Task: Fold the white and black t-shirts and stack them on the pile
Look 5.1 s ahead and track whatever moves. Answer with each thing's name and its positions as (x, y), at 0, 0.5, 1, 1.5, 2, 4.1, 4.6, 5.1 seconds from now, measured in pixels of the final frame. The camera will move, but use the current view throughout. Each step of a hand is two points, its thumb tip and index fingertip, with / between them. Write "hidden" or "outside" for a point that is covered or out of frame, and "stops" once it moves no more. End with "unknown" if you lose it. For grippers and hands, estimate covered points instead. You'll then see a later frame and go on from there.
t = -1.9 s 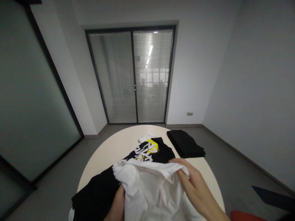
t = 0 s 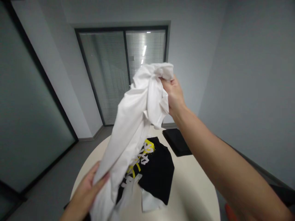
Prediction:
white t-shirt: (134, 126) (127, 170) (125, 172) (125, 172) (125, 172) (125, 172) (125, 172) hidden
plain black t-shirt: (177, 140) (178, 139) (179, 136) (182, 128) (132, 112) (104, 195) (104, 195) hidden
black t-shirt with pink lettering: hidden hidden hidden (184, 149) (184, 149) (158, 116) (129, 146) (130, 174)
left hand: (116, 178)/(115, 166) (112, 187)/(113, 172) (116, 183)/(116, 169) (125, 186)/(121, 165) (139, 182)/(121, 158) unknown
right hand: (157, 74)/(156, 72) (183, 138)/(187, 138) unknown

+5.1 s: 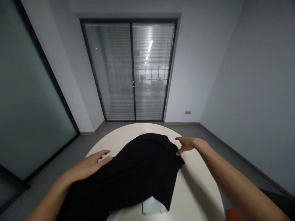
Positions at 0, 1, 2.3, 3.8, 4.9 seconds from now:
white t-shirt: hidden hidden (100, 195) (103, 156) (104, 165)
black t-shirt with pink lettering: (131, 175) (134, 168) (125, 155) (110, 136) (109, 138)
white t-shirt: (152, 206) (158, 173) hidden hidden hidden
left hand: (112, 158)/(112, 153) (145, 140)/(144, 140) (102, 175)/(96, 158) (105, 147)/(102, 140) (147, 157)/(145, 148)
right hand: (177, 156)/(172, 141) (160, 156)/(153, 146) (152, 158)/(150, 144) (144, 142)/(143, 135) unknown

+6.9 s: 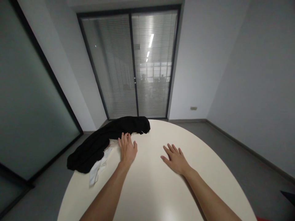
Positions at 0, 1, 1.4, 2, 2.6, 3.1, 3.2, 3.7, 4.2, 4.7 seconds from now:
black t-shirt with pink lettering: (107, 136) (109, 140) (113, 142) (114, 142) (118, 149) (122, 154) (128, 154) (131, 156) (132, 158) (135, 158)
left hand: (134, 141)/(130, 134) (134, 136)/(135, 131) (123, 139)/(119, 134) (118, 129)/(120, 126) (130, 141)/(126, 135) (148, 144)/(152, 138) (154, 149)/(157, 143) (150, 156)/(155, 148) (149, 151)/(146, 140) (161, 161)/(169, 162)

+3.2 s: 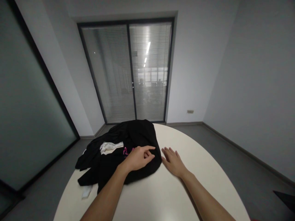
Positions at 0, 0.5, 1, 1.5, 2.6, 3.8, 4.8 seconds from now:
black t-shirt with pink lettering: (127, 158) (129, 160) (130, 162) (134, 162) (140, 166) (150, 173) (150, 175)
left hand: (151, 153)/(155, 147) (148, 160)/(153, 152) (147, 154)/(144, 144) (159, 164)/(166, 165) (160, 200)/(164, 195) outside/(171, 220) unknown
right hand: (162, 157)/(162, 149) (158, 157)/(157, 146) (159, 154)/(159, 143) (166, 153)/(164, 146) (181, 158)/(180, 154) (191, 151)/(193, 148) (188, 151)/(187, 147)

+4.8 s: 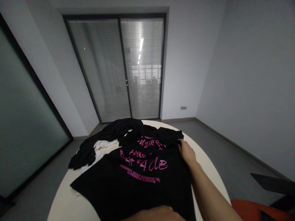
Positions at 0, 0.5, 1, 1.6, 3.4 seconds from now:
black t-shirt with pink lettering: (144, 169) (149, 175) (152, 179) (153, 176) (153, 177)
right hand: (179, 144)/(178, 140) (188, 147)/(183, 141) (186, 146)/(186, 141) (187, 143)/(185, 137) (132, 195)/(126, 179)

